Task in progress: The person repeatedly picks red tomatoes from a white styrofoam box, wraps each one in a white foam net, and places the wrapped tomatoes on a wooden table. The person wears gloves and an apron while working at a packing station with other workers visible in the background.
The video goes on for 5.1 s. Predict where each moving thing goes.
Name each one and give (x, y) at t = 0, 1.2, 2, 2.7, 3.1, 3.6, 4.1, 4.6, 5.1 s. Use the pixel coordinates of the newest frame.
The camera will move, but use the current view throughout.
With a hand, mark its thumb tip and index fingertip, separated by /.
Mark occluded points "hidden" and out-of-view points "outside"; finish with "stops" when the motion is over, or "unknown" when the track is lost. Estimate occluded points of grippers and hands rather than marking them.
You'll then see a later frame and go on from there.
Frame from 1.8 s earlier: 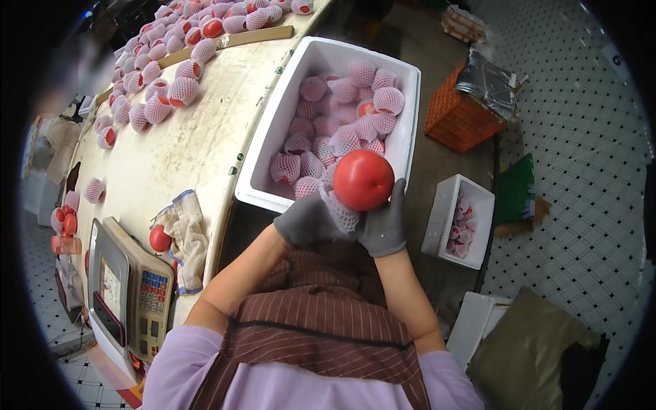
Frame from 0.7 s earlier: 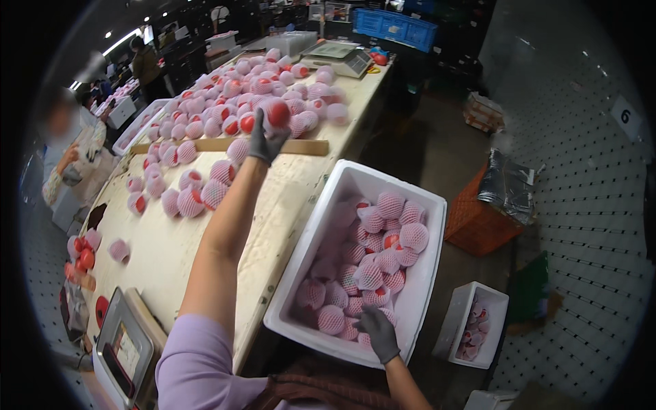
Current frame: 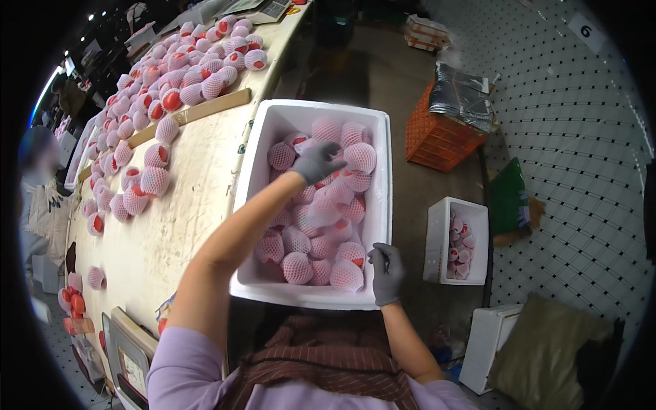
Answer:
red tomato: (360, 157) (331, 274) (328, 288) (325, 291) (338, 289) (336, 284) (302, 275) (330, 273) (344, 275)
white foam net: (360, 157) (335, 259) (362, 260) (399, 241) (351, 269) (355, 296) (359, 283) (352, 264) (328, 296)
left hand: (345, 164)/(338, 148) (343, 288)/(319, 248) (327, 311)/(326, 259) (321, 297)/(335, 271) (319, 296)/(329, 264) (348, 312)/(338, 258) (271, 266)/(310, 254) (308, 266)/(335, 260) (333, 300)/(345, 280)
right hand: (375, 252)/(376, 247) (366, 266)/(358, 252) (393, 249)/(373, 244) (426, 243)/(413, 226) (345, 297)/(346, 269) (359, 263)/(342, 261) (371, 268)/(360, 264) (321, 299)/(339, 270) (370, 267)/(333, 258)

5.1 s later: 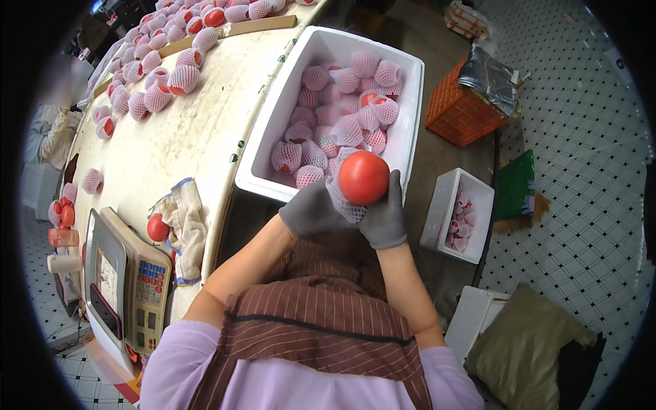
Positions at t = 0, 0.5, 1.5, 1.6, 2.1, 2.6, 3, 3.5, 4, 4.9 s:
white foam net: (343, 198) (354, 168) hidden hidden hidden hidden hidden hidden hidden hidden
red tomato: (345, 80) (345, 80) (345, 80) (345, 80) (346, 87) (369, 159) (347, 168) (345, 170) (339, 179) (360, 157)
white foam net: (345, 80) (345, 80) (345, 80) (345, 80) (346, 87) (366, 150) (372, 164) (423, 148) (373, 173) (343, 174)
left hand: (349, 200)/(362, 186) (358, 204)/(355, 157) (304, 27)/(306, 31) (333, 64)/(333, 58) (353, 100)/(342, 83) (367, 188)/(371, 133) (354, 174)/(346, 144) (328, 151)/(356, 153) (342, 171)/(341, 156) (331, 154)/(353, 156)
right hand: (393, 170)/(355, 161) (362, 173)/(374, 153) (352, 189)/(355, 181) (364, 183)/(366, 175) (361, 188)/(363, 181) (387, 147)/(381, 145) (390, 150)/(377, 158) (447, 155)/(428, 139) (363, 193)/(359, 180) (390, 147)/(354, 143)

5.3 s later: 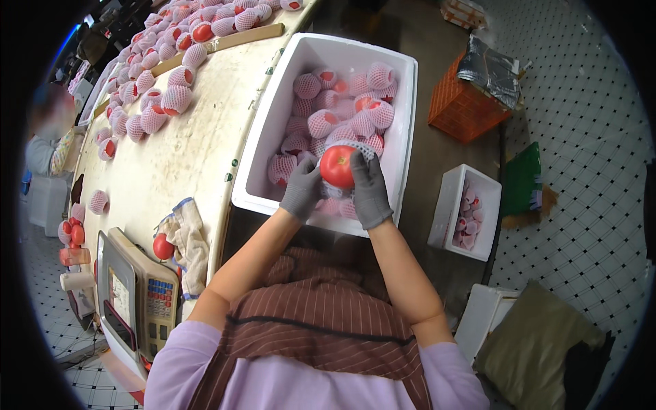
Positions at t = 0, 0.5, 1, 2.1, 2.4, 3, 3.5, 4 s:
red tomato: (340, 167) (353, 174) outside hidden hidden hidden hidden hidden
white foam net: (346, 154) (358, 171) outside hidden hidden hidden hidden hidden
red tomato: (323, 123) (323, 123) (323, 123) (332, 129) (355, 184) (340, 188) (333, 183) (346, 185)
white foam net: (323, 123) (323, 123) (323, 123) (336, 130) (362, 172) (366, 182) (396, 169) (366, 165)
left hand: (325, 162)/(329, 158) (361, 202)/(356, 149) (214, 0)/(233, 2) (340, 140)/(337, 110) (359, 211)/(361, 156) (323, 183)/(342, 159) (304, 159)/(341, 160) (330, 173)/(351, 167)
right hand: (356, 153)/(351, 150) (365, 165)/(358, 158) (366, 170)/(354, 171) (353, 173)/(371, 150) (365, 170)/(371, 161) (390, 169)/(376, 179) (436, 168)/(413, 154) (346, 181)/(356, 163)

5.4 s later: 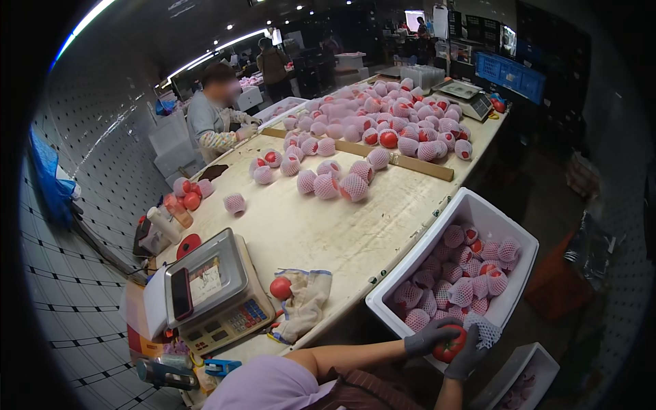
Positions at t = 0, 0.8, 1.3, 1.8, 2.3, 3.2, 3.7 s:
red tomato: (449, 341) (457, 345) (446, 328) (462, 334) (494, 347) hidden hidden
white foam net: (482, 330) (487, 331) (499, 318) (481, 321) (495, 346) hidden hidden
left hand: (456, 334)/(464, 326) (452, 365)/(466, 324) (441, 295)/(460, 315) (451, 347)/(467, 329) (467, 365)/(470, 358) (449, 355)/(453, 344) (450, 340)/(454, 334)
right hand: (475, 327)/(476, 324) (485, 330)/(481, 326) (485, 334)/(493, 314) (485, 340)/(475, 320) (493, 346)/(511, 332) (397, 403)/(399, 367) outside

